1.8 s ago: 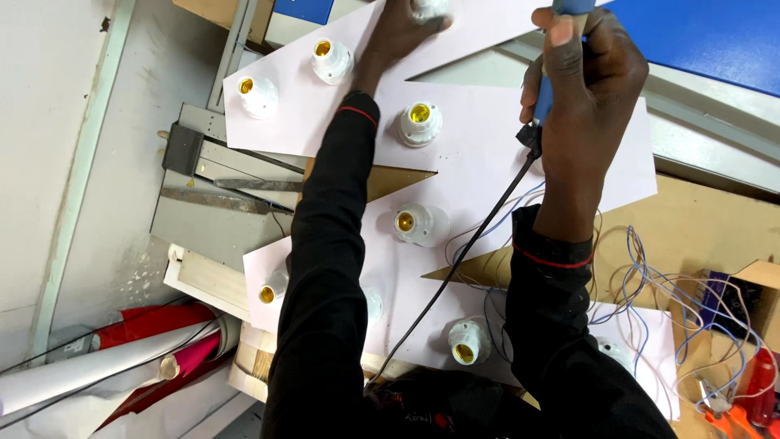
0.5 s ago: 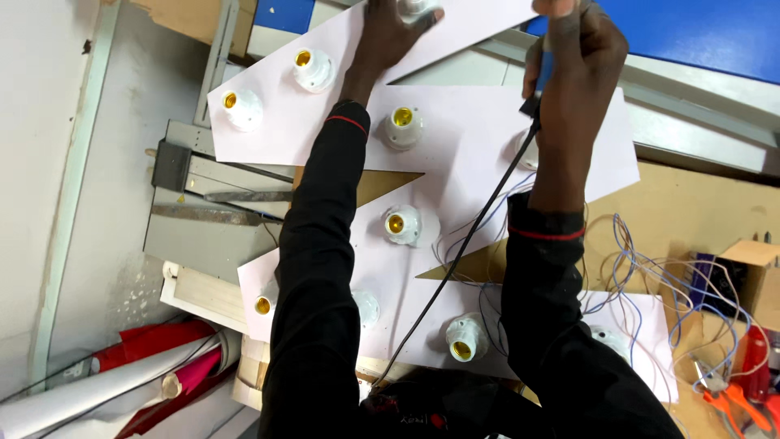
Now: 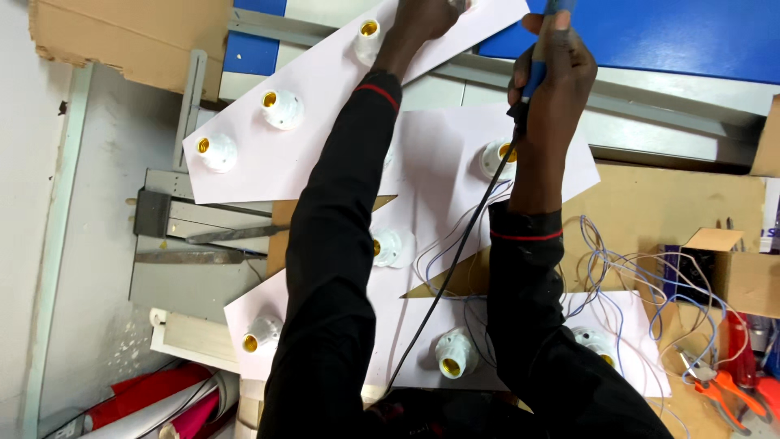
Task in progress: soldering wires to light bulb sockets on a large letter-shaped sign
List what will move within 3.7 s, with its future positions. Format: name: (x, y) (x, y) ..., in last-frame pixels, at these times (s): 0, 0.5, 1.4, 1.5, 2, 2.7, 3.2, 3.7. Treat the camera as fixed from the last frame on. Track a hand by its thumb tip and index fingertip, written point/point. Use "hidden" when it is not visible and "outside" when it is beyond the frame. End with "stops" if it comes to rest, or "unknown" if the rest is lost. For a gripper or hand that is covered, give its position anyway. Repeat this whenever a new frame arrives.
soldering iron with blue and grey handle: (557, 17) (551, 14) (391, 58) (393, 56) (384, 85) (366, 101) (270, 175) (268, 179)
white bulb socket with brass thread: hidden hidden (341, 92) (341, 92) (328, 85) (300, 97) (138, 131) (128, 137)
right hand: (564, 20)/(520, 28) (557, 29)/(514, 30) (348, 114)/(369, 82) (349, 111)/(370, 82) (326, 129)/(357, 105) (316, 140)/(336, 118) (280, 194)/(302, 193) (281, 194)/(313, 201)

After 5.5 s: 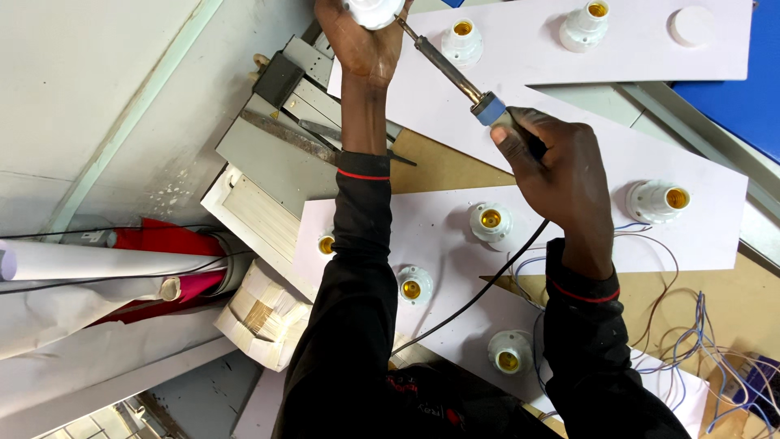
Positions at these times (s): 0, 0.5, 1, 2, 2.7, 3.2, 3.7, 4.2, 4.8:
soldering iron with blue and grey handle: (490, 111) (487, 108) (501, 104) (491, 94) stops
right hand: (493, 128)/(520, 156) (490, 127)/(511, 151) (500, 130)/(519, 114) (506, 131)/(513, 94) (513, 122)/(505, 114) (498, 132)/(509, 103) (504, 123)/(498, 123) (503, 125)/(501, 110) (504, 125)/(502, 111)

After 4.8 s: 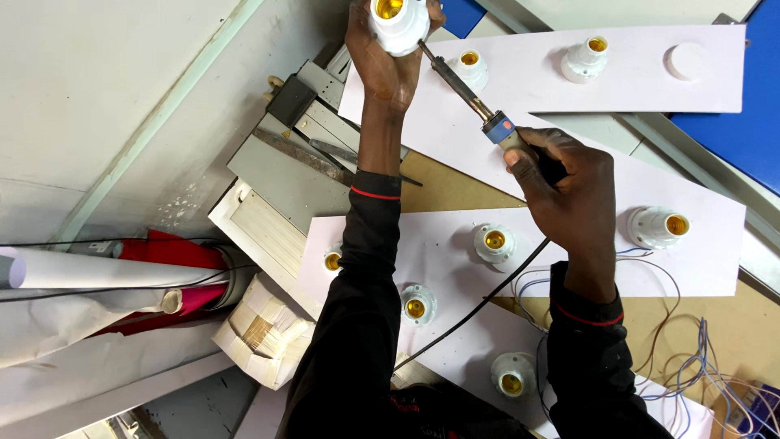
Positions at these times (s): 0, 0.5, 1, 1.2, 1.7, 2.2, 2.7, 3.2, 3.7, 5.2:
soldering iron with blue and grey handle: (498, 128) (501, 127) (506, 127) (505, 127) (507, 132) (503, 133) (498, 135) (484, 138) (482, 152) (536, 115)
white bulb socket with brass thread: (399, 23) (401, 21) (406, 20) (407, 22) (409, 24) (406, 26) (405, 27) (377, 34) (377, 46) hidden
left hand: outside/(409, 2) outside/(411, 3) outside outside (376, 0)/outside outside outside (333, 17)/outside (366, 48)/(301, 12) unknown
right hand: (509, 153)/(507, 139) (508, 154)/(511, 135) (510, 158)/(519, 133) (511, 158)/(522, 132) (513, 157)/(518, 142) (506, 159)/(512, 144) (507, 154)/(504, 155) (488, 174)/(502, 142) (502, 170)/(491, 184) (547, 145)/(544, 132)

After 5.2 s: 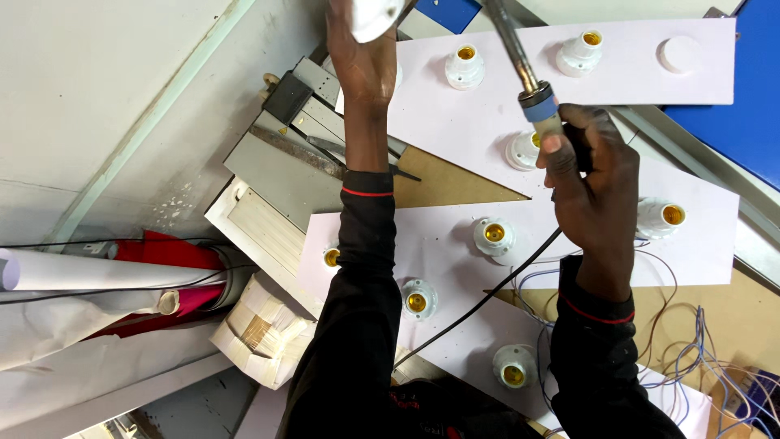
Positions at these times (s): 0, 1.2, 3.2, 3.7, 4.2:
soldering iron with blue and grey handle: (539, 105) (652, 103) (510, 133) (520, 129) (514, 137)
white bulb socket with brass thread: hidden (487, 39) hidden (420, 15) (420, 16)
right hand: (550, 134)/(546, 123) (570, 126)/(582, 133) (499, 164)/(532, 181) (509, 153)/(528, 163) (510, 154)/(501, 168)

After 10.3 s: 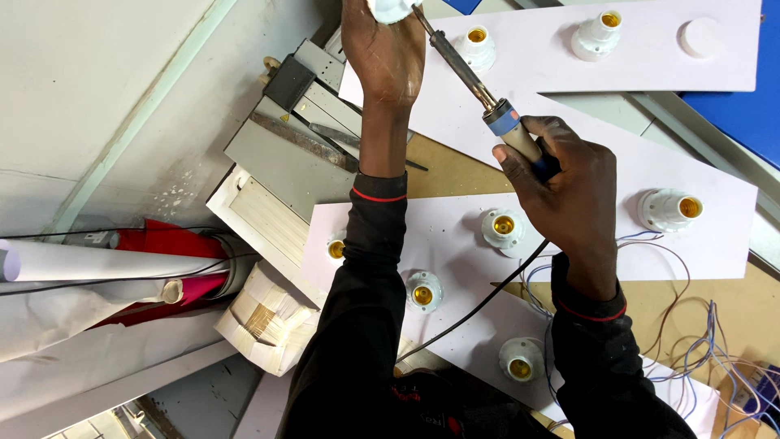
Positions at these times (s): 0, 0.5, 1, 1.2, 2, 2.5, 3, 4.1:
soldering iron with blue and grey handle: (502, 118) (509, 116) (509, 131) (509, 129) (499, 144) (499, 149) (603, 112) (702, 105)
white bulb socket with brass thread: hidden hidden (413, 8) (409, 10) (399, 15) (412, 14) hidden (636, 119)
right hand: (499, 150)/(512, 129) (505, 144)/(525, 122) (522, 143)/(502, 171) (513, 146)/(512, 181) (511, 153)/(481, 170) (507, 163)/(487, 176) (564, 146)/(563, 136) (639, 132)/(617, 157)

